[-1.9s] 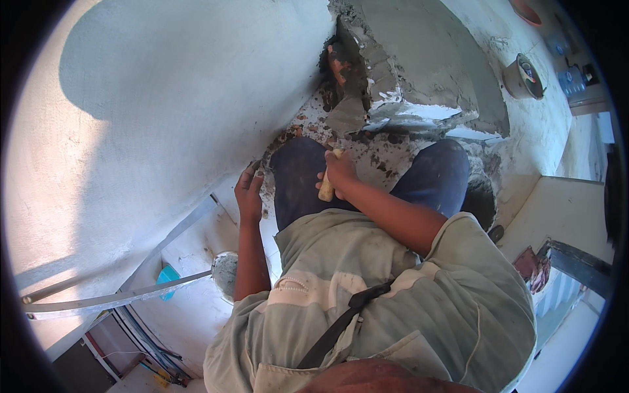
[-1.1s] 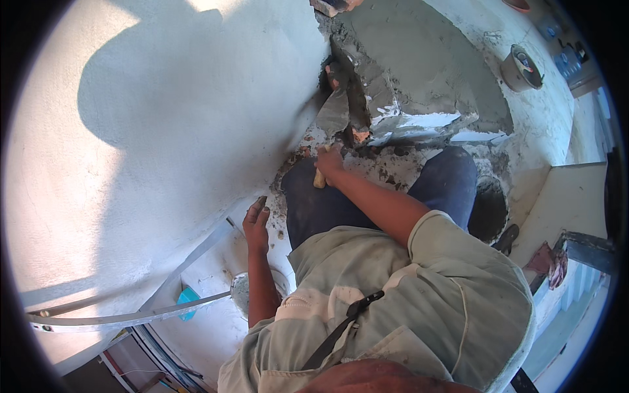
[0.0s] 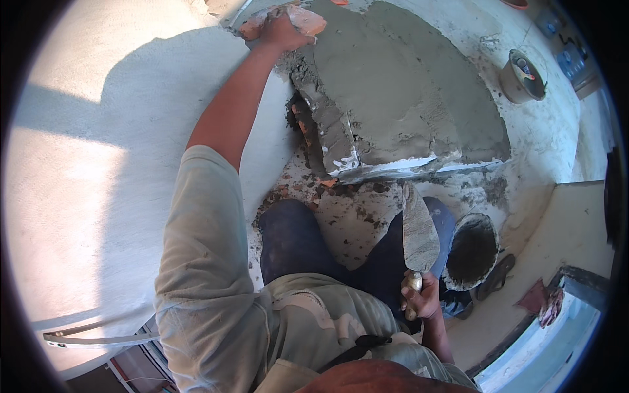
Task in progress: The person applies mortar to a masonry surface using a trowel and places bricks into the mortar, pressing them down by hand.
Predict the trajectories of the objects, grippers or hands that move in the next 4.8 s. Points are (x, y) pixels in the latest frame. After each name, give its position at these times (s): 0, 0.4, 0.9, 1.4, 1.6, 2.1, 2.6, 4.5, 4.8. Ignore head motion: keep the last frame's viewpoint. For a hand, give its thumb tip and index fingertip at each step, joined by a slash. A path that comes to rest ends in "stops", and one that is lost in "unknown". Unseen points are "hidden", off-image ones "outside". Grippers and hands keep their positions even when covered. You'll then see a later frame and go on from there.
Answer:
steel trowel with wooden handle: (419, 241) (425, 244) (436, 226) (441, 226) (443, 230) (443, 232) (467, 200) (504, 271) (492, 247)
broken brick with blackened side: (305, 22) (303, 29) (276, 114) (312, 145) (317, 148) (307, 151) (320, 148) (310, 148) (298, 145)
left hand: (307, 41)/(281, 12) (318, 27)/(279, 6) (283, 129)/(253, 46) (316, 168)/(310, 110) (325, 170)/(311, 111) (319, 177)/(296, 124) (332, 180)/(303, 127) (308, 156)/(302, 132) (296, 153)/(295, 131)
right hand: (403, 290)/(405, 280) (406, 289)/(408, 276) (418, 272)/(418, 258) (421, 270)/(422, 255) (421, 273)/(421, 259) (422, 275)/(423, 258) (425, 201)/(427, 178) (514, 284)/(520, 281) (489, 264)/(492, 261)

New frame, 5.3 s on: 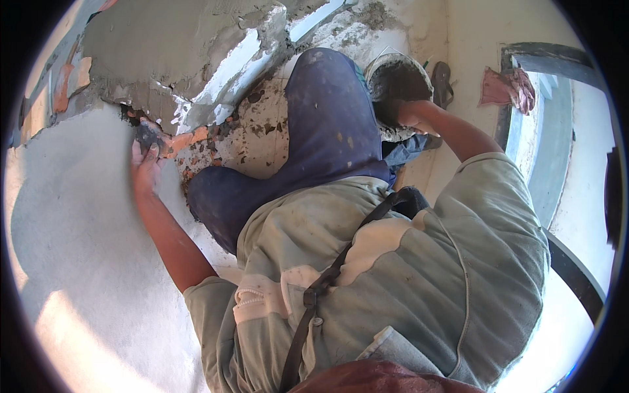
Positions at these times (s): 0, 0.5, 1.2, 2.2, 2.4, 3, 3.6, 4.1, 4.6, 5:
steel trowel with wooden handle: (395, 112) (384, 105) (233, 124) (208, 150) (248, 95) (64, 102) (113, 117) (119, 115) (236, 103) (216, 95)
broken brick with blackened side: (151, 139) (152, 139) (156, 135) (158, 128) (161, 128) (165, 121) (174, 119) (168, 119) (166, 119) (163, 121)
left hand: (155, 146)/(143, 131) (154, 149)/(142, 133) (161, 141)/(146, 126) (164, 133)/(149, 122) (165, 131)/(152, 124) (161, 126)/(159, 120) (176, 129)/(168, 126) (177, 131)/(169, 127) (168, 122)/(157, 124) (170, 121)/(155, 125)
right hand: (400, 127)/(403, 128) (383, 108)/(382, 117) (272, 166)/(267, 161) (233, 203)/(235, 179) (267, 165)/(264, 136) (89, 132)/(94, 117) (117, 127)/(110, 113) (113, 121)/(110, 102) (243, 108)/(243, 95) (255, 93)/(255, 76)

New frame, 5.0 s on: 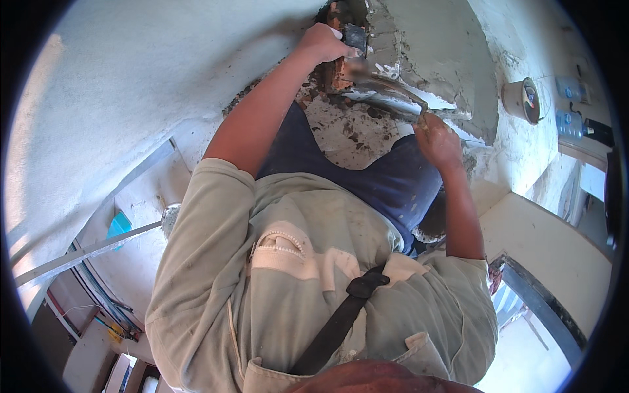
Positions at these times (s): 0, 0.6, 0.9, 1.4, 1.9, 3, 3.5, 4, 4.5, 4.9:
steel trowel with wooden handle: (398, 93) (317, 109) (307, 95) (309, 98) (390, 97) (427, 217) (435, 209) (430, 222) (431, 212) (428, 215)
chipped orange brick: hidden hidden hidden hidden hidden hidden hidden outside outside (370, 83)
left hand: (357, 55)/(336, 37) (351, 43)/(344, 24) (350, 46)/(339, 22) (262, 90)/(250, 75) (256, 137)/(249, 119) outside outside outside outside (357, 112)/(350, 27)
right hand: (416, 127)/(425, 121) (306, 115)/(315, 117) (300, 89)/(308, 94) (292, 102)/(297, 107) (337, 122)/(352, 111) (419, 238)/(422, 235) (433, 228)/(432, 227) (422, 239)/(423, 236) (417, 217)/(419, 218) (447, 118)/(409, 113)

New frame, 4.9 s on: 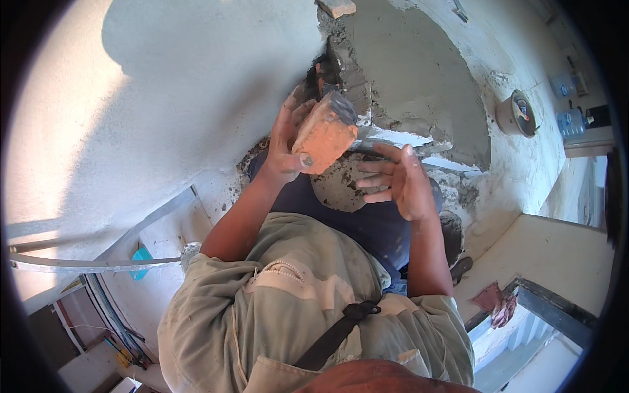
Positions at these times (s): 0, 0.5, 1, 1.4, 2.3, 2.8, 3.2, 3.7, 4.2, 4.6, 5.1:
steel trowel with wooden handle: (426, 249) (423, 253) (420, 257) (420, 257) (420, 257) (420, 257) (420, 257) (420, 257) (432, 248) (448, 253) (472, 239)
chipped orange brick: (325, 133) (304, 139) (311, 63) (324, 53) (335, 65) (332, 67) (326, 64) (267, 86) (270, 144) (268, 145) (316, 175)
left hand: (310, 157)/(310, 90) (271, 143)/(293, 127) (308, 55)/(313, 57) (325, 43)/(324, 51) (337, 62)/(335, 70) (332, 61)/(325, 71) (325, 56)/(323, 67) (242, 78)/(263, 70) (242, 135)/(269, 124) (239, 136)/(270, 122) (318, 174)/(322, 159)
right hand: (400, 149)/(377, 153) (334, 146)/(307, 140) (398, 199)/(399, 189) (389, 225)/(394, 220) (394, 223)/(399, 220) (448, 255)/(453, 257) (424, 267)/(429, 270) (420, 267)/(427, 272) (422, 257)/(423, 260) (448, 275)/(451, 276) (452, 268)/(458, 261)

